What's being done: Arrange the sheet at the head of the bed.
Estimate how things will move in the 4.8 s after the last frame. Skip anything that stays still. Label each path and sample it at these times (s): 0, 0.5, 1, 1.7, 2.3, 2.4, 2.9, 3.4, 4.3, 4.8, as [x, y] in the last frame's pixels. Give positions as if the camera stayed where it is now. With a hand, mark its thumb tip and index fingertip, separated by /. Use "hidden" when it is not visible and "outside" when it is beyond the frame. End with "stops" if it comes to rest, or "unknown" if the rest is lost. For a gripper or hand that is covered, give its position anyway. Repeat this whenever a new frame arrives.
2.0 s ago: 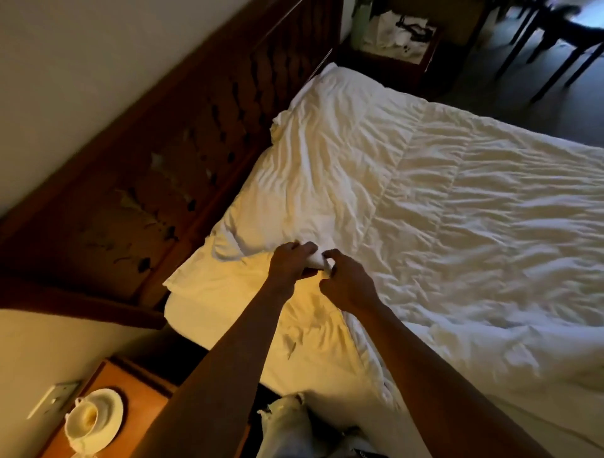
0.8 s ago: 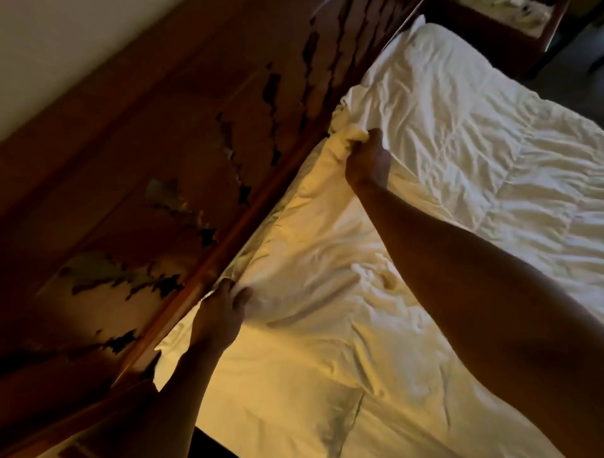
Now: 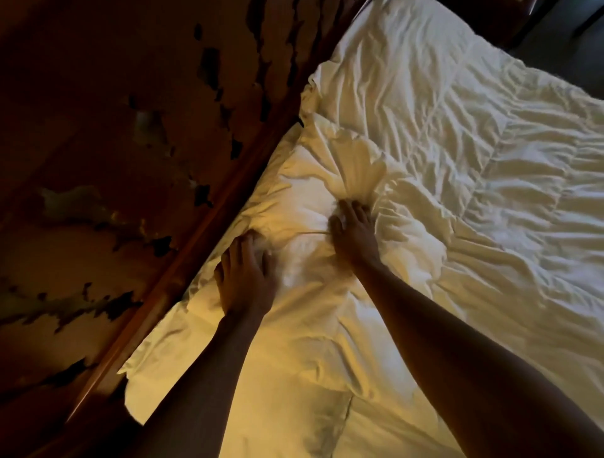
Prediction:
white quilted duvet: [462, 236] [541, 262] outside outside [542, 309] [532, 305] [527, 265] [517, 263] [517, 286] [521, 294]
left hand: [267, 255]/[251, 236] [353, 348]/[349, 308] outside/[457, 424] [450, 442]/[451, 445] [481, 392]/[486, 365] [475, 389]/[479, 362] [538, 309]/[549, 287] [514, 306]/[526, 285] [498, 345]/[504, 323] [435, 378]/[441, 350]
right hand: [336, 218]/[343, 203] [374, 344]/[374, 323] outside outside [514, 406]/[535, 389] [506, 402]/[527, 386] [550, 316]/[572, 300] [522, 311]/[542, 294] [507, 353]/[520, 337] [431, 399]/[444, 376]

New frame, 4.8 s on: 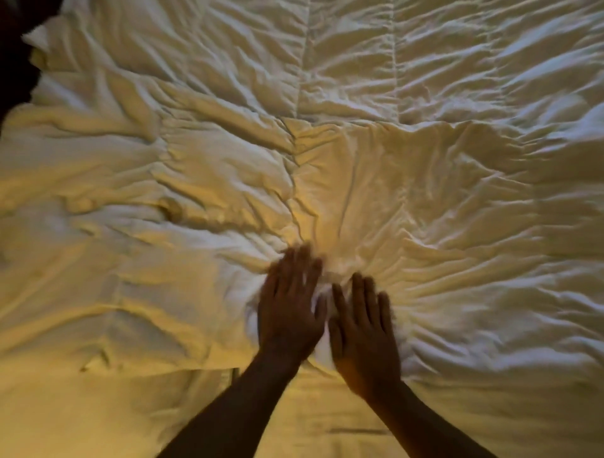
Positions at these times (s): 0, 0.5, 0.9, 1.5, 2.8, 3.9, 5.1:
white quilted duvet: [377, 151] [332, 162] [331, 171] [308, 171] [221, 144] [197, 150] [323, 109]
left hand: [322, 292]/[315, 257] [278, 286]/[265, 253] [280, 283]/[276, 250] [280, 286]/[277, 253] [96, 266]/[74, 234] [99, 264]/[78, 234] [127, 380]/[137, 337]
right hand: [337, 321]/[341, 287] [263, 246]/[263, 215] [253, 177]/[255, 153] [308, 173]/[315, 149] [74, 195]/[61, 167] [46, 167]/[50, 151] [189, 376]/[203, 340]

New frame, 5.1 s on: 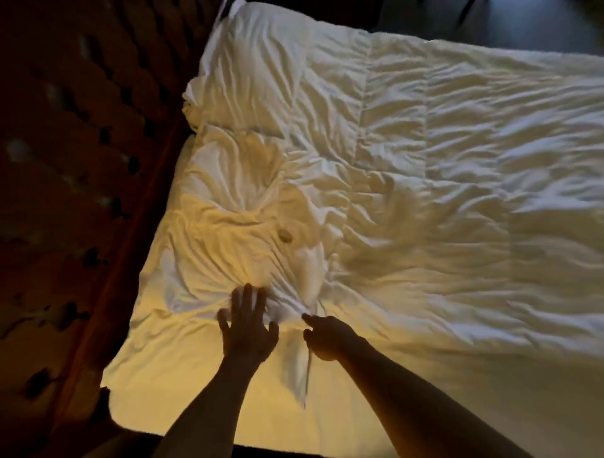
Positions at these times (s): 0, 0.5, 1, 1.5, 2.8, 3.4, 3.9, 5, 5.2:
white quilted duvet: [396, 184] [416, 180] [416, 180] [416, 180] [453, 201] [442, 203] [458, 209] [534, 211] [552, 216]
left hand: [273, 327]/[262, 305] outside outside [584, 371]/[562, 344] [527, 252]/[533, 229] [518, 253]/[513, 230] [525, 251]/[529, 229] outside outside
right hand: [305, 328]/[304, 310] outside outside outside [577, 248]/[584, 233] [526, 230]/[523, 214] outside outside outside

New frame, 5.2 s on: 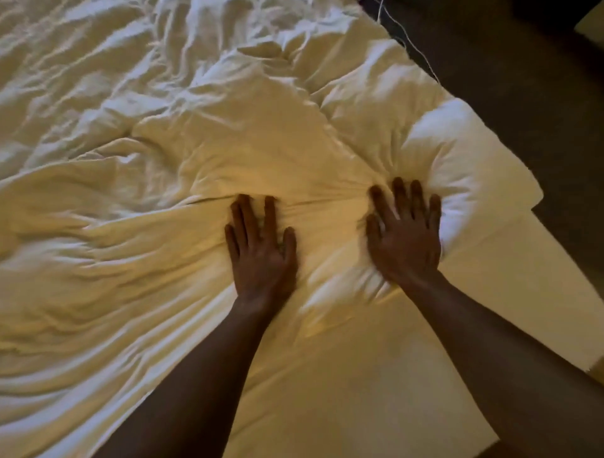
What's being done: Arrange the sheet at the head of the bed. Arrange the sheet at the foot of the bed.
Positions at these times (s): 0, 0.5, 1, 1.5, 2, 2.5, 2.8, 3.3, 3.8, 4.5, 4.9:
white quilted duvet: [189, 161] [241, 147] [184, 123] [197, 119] [191, 118] [173, 135] [136, 138] stops
left hand: [287, 232]/[265, 201] [320, 219]/[302, 187] [286, 168]/[270, 130] [300, 135]/[291, 102] [297, 138]/[289, 105] [325, 215]/[312, 197] [428, 408]/[408, 355] outside outside outside outside
right hand: [376, 216]/[381, 188] [407, 187]/[421, 159] [327, 148]/[329, 107] [347, 119]/[355, 91] [345, 120]/[353, 92] [357, 254]/[358, 229] [472, 425]/[463, 362] outside unknown

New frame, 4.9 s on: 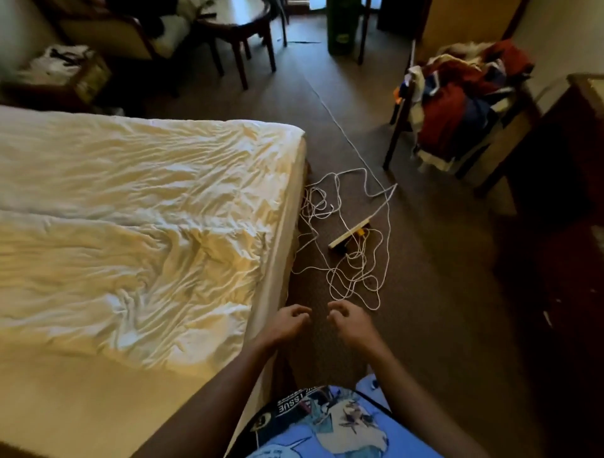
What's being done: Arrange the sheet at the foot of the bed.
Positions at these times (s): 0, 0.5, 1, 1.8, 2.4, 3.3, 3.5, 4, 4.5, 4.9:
white quilted duvet: [123, 222] [123, 222] [123, 222] [123, 222] [221, 148] [222, 126] [205, 127] [181, 163] [179, 198] [186, 208]
left hand: [306, 316]/[312, 313] [282, 275]/[284, 273] [271, 195]/[274, 196] [273, 141]/[274, 144] [302, 144]/[296, 140] [292, 139]/[299, 141] [256, 138]/[260, 136] [235, 171]/[234, 178] [253, 228]/[254, 232] [258, 222]/[260, 227]
right hand: [333, 312]/[327, 306] [300, 255]/[295, 256] [290, 192]/[286, 196] [291, 136]/[287, 140] [300, 125]/[302, 137] [270, 105]/[267, 104] [264, 129]/[259, 126] [264, 165]/[261, 168] [273, 205]/[272, 208] [276, 208]/[274, 212]

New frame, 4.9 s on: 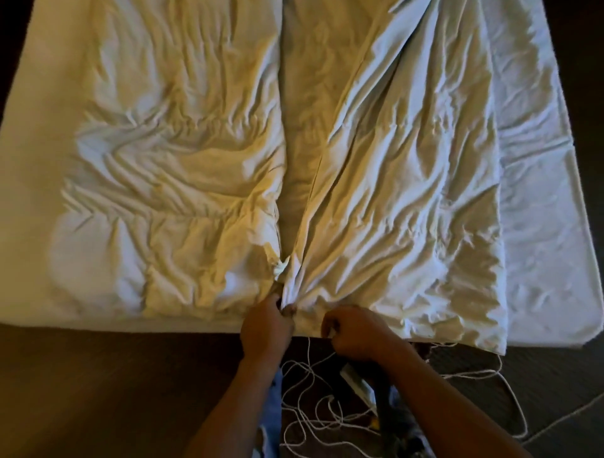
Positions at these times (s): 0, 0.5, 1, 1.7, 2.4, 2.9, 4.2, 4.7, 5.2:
white quilted duvet: [297, 151] [287, 170] [285, 174] [288, 165] [279, 171] [263, 195] [313, 155] [304, 179] [312, 186]
left hand: [295, 301]/[286, 307] [294, 314]/[286, 315] [322, 262]/[318, 281] [285, 207]/[265, 204] [266, 228]/[266, 221] [234, 265]/[222, 239] [292, 180]/[282, 177] [342, 271]/[340, 243] [341, 269]/[339, 242]
right hand: [331, 337]/[322, 332] [280, 278]/[297, 292] [295, 294]/[307, 313] [297, 212]/[314, 220] [276, 234]/[278, 229] [247, 268]/[249, 241] [385, 265]/[391, 239] [355, 273]/[364, 247] [375, 273]/[386, 247]

